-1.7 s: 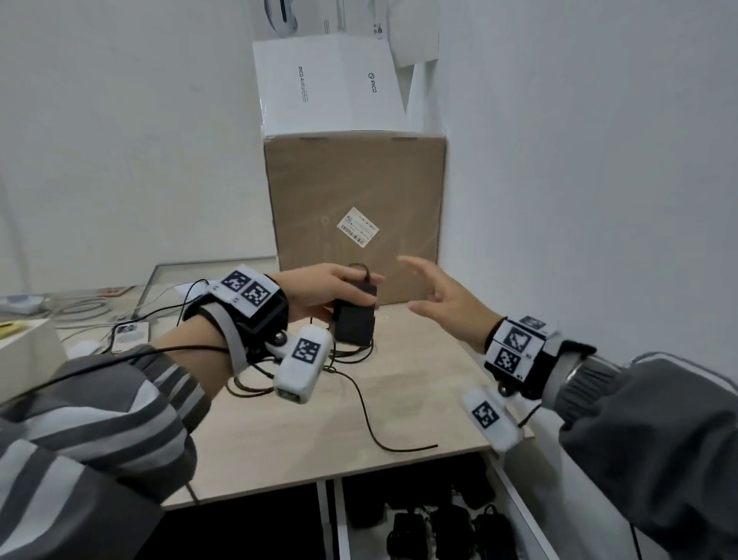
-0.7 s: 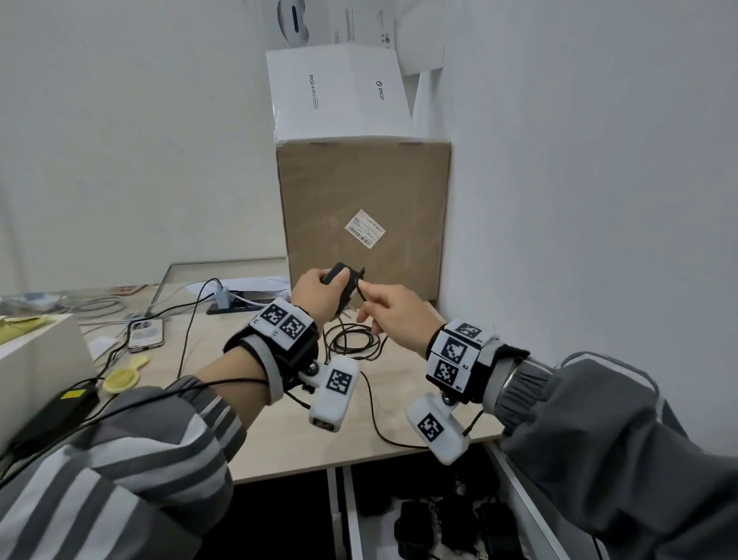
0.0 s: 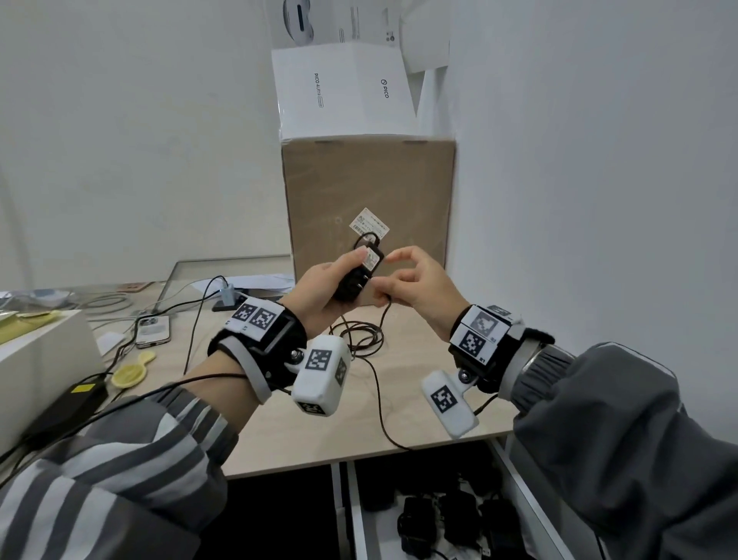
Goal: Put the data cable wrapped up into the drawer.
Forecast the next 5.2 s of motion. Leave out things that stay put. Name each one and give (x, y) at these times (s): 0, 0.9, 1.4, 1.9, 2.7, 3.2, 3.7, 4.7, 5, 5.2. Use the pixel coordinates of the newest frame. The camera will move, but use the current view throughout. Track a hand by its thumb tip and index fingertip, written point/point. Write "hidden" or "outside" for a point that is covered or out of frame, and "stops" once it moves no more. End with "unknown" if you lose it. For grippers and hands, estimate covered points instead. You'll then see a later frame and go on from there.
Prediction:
black power adapter with cord: (360, 270) (317, 239) (330, 247) (313, 236) (320, 253) (332, 220) (322, 231) (317, 235) (323, 233) (335, 264)
left hand: (369, 252)/(373, 268) (338, 229)/(330, 233) (339, 219)/(348, 238) (328, 250)/(308, 242) (335, 253)/(327, 256) (334, 209)/(343, 216) (316, 212)/(311, 232) (303, 221)/(310, 238) (309, 217)/(325, 227) (345, 241)/(346, 258)
right hand: (373, 280)/(383, 265) (350, 247)/(347, 238) (336, 276)/(330, 280) (320, 236)/(328, 245) (332, 240)/(345, 244) (357, 249)/(363, 257) (340, 233)/(332, 244) (342, 260)/(332, 270) (332, 270)/(325, 280) (345, 279)/(345, 287)

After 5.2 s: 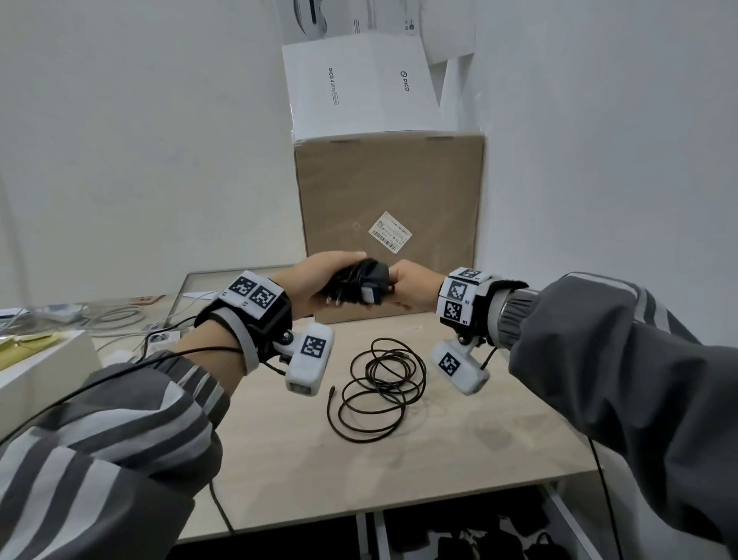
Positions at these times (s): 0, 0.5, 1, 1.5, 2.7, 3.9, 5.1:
black power adapter with cord: (359, 282) (372, 323) (369, 322) (376, 340) outside outside outside
long black USB data cable: (378, 388) (378, 388) (378, 388) (378, 388) (378, 388) (378, 388) (394, 365)
left hand: (369, 254)/(371, 273) (385, 300)/(383, 307) (374, 300)/(382, 298) (386, 313)/(381, 338) (412, 525)/(413, 540) (388, 514)/(392, 520) (281, 362)/(273, 376)
right hand: (369, 296)/(369, 306) (381, 303)/(373, 310) (390, 272)/(373, 295) (384, 355)/(384, 327) outside (411, 529)/(422, 533) (470, 310)/(467, 324)

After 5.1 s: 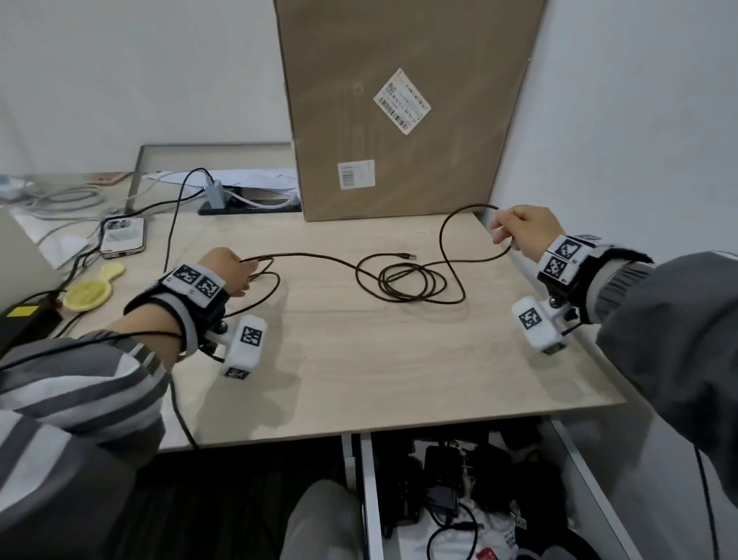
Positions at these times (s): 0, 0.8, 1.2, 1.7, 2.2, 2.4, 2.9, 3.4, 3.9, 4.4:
long black USB data cable: (394, 275) (406, 275) (365, 279) (349, 286) (335, 291) (338, 293) (370, 242) (465, 247) (495, 223) (515, 235)
left hand: (256, 263)/(247, 279) (430, 228)/(402, 141) (297, 214)/(305, 240) (275, 247)/(284, 261) (265, 264)/(277, 277) (274, 268)/(285, 281) (276, 253)/(281, 269) (432, 154)/(408, 141) (516, 125)/(467, 70) (539, 131)/(537, 170)
right hand: (498, 213)/(491, 230) (413, 186)/(404, 198) (443, 247)/(434, 244) (408, 279)/(412, 278) (394, 278)/(404, 272) (393, 281)/(402, 281) (497, 138)/(487, 132) (605, 20)/(586, 15) (634, 87)/(623, 85) (602, 136)/(597, 130)

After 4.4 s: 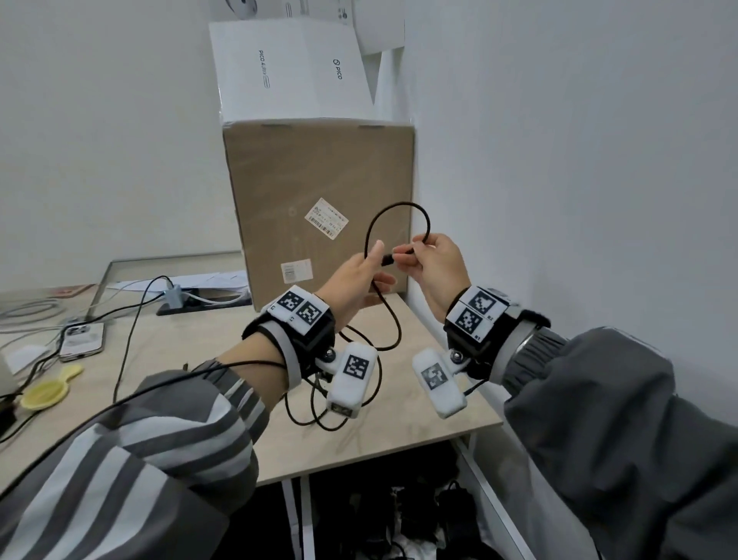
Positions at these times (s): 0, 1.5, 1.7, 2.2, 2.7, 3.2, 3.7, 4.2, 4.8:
long black USB data cable: (385, 303) (362, 301) (363, 301) (368, 315) (365, 300) (358, 330) (354, 320) (336, 311) (349, 301)
left hand: (380, 242)/(390, 262) (369, 293)/(367, 301) (358, 275)/(358, 293) (354, 294)/(341, 316) (350, 292)/(357, 299) (351, 292)/(362, 304) (335, 313)/(342, 329) (321, 283)/(324, 295) (331, 295)/(340, 315)
right hand: (419, 242)/(412, 239) (399, 246)/(381, 256) (406, 257)/(386, 262) (381, 292)/(384, 287) (398, 281)/(389, 294) (371, 312)/(365, 313) (374, 304)/(366, 311) (360, 303)/(353, 306) (375, 293)/(366, 293)

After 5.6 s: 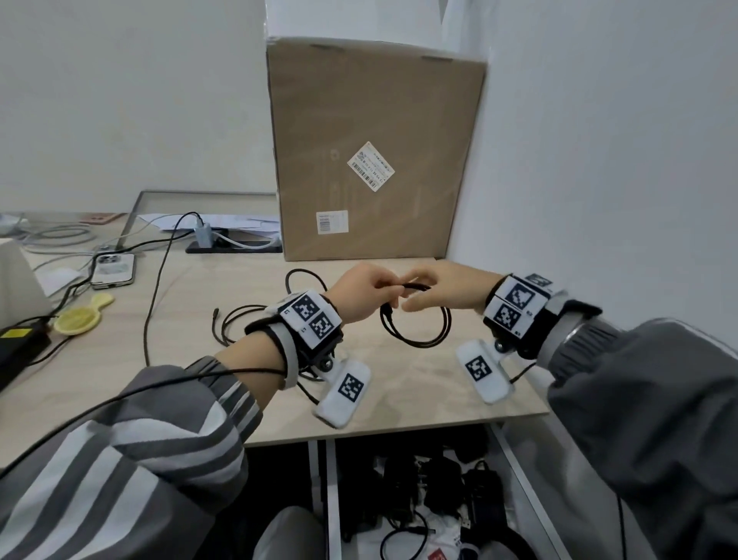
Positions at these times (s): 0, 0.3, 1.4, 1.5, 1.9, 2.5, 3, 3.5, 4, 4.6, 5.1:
long black USB data cable: (414, 316) (405, 332) (398, 322) (402, 312) (407, 296) (407, 292) (413, 320) (415, 301) (407, 308) (405, 322) (413, 285)
left hand: (399, 288)/(401, 299) (405, 301)/(401, 297) (407, 275)/(390, 286) (403, 271)/(398, 283) (392, 286)/(397, 295) (397, 279)/(402, 296) (413, 287)/(412, 306) (398, 276)/(403, 303) (396, 274)/(400, 288) (407, 283)/(405, 310) (397, 278)/(407, 300)
right hand: (399, 308)/(397, 295) (384, 334)/(376, 329) (386, 295)/(379, 295) (394, 281)/(389, 288) (408, 266)/(404, 275) (424, 271)/(425, 282) (413, 303)/(403, 289) (429, 275)/(418, 289) (411, 296)/(409, 301) (402, 271)/(422, 309) (442, 247)/(440, 277)

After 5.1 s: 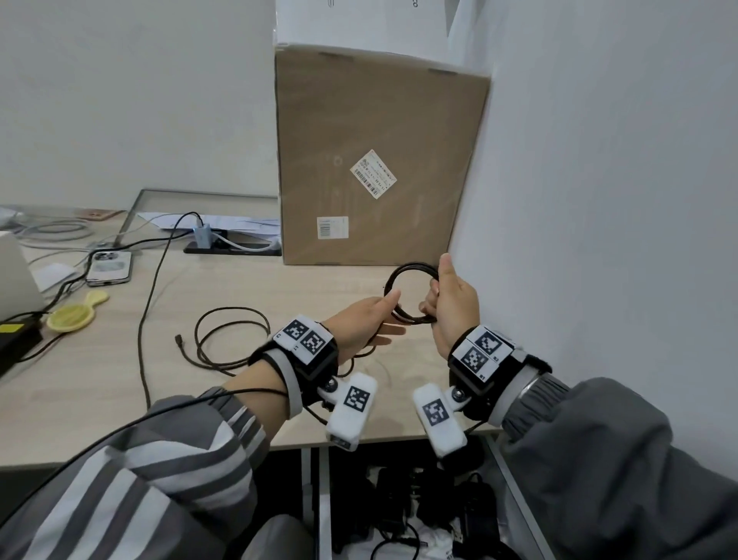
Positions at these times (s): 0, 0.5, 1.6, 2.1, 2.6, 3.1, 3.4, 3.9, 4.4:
long black USB data cable: (413, 293) (406, 327) (416, 295) (425, 318) (490, 273) (443, 278) (442, 289) (442, 293) (423, 321)
left hand: (397, 286)/(406, 309) (404, 295)/(396, 311) (401, 276)/(402, 294) (415, 303)/(407, 311) (288, 304)/(275, 294) (445, 265)/(448, 278) (437, 272)/(432, 281) (434, 271)/(432, 291) (442, 276)/(433, 298)
right hand: (443, 256)/(441, 286) (432, 266)/(413, 303) (449, 256)/(431, 290) (421, 267)/(434, 301) (535, 242)/(514, 273) (475, 240)/(466, 274) (473, 255)/(473, 283) (477, 251)/(472, 288) (434, 248)/(434, 296)

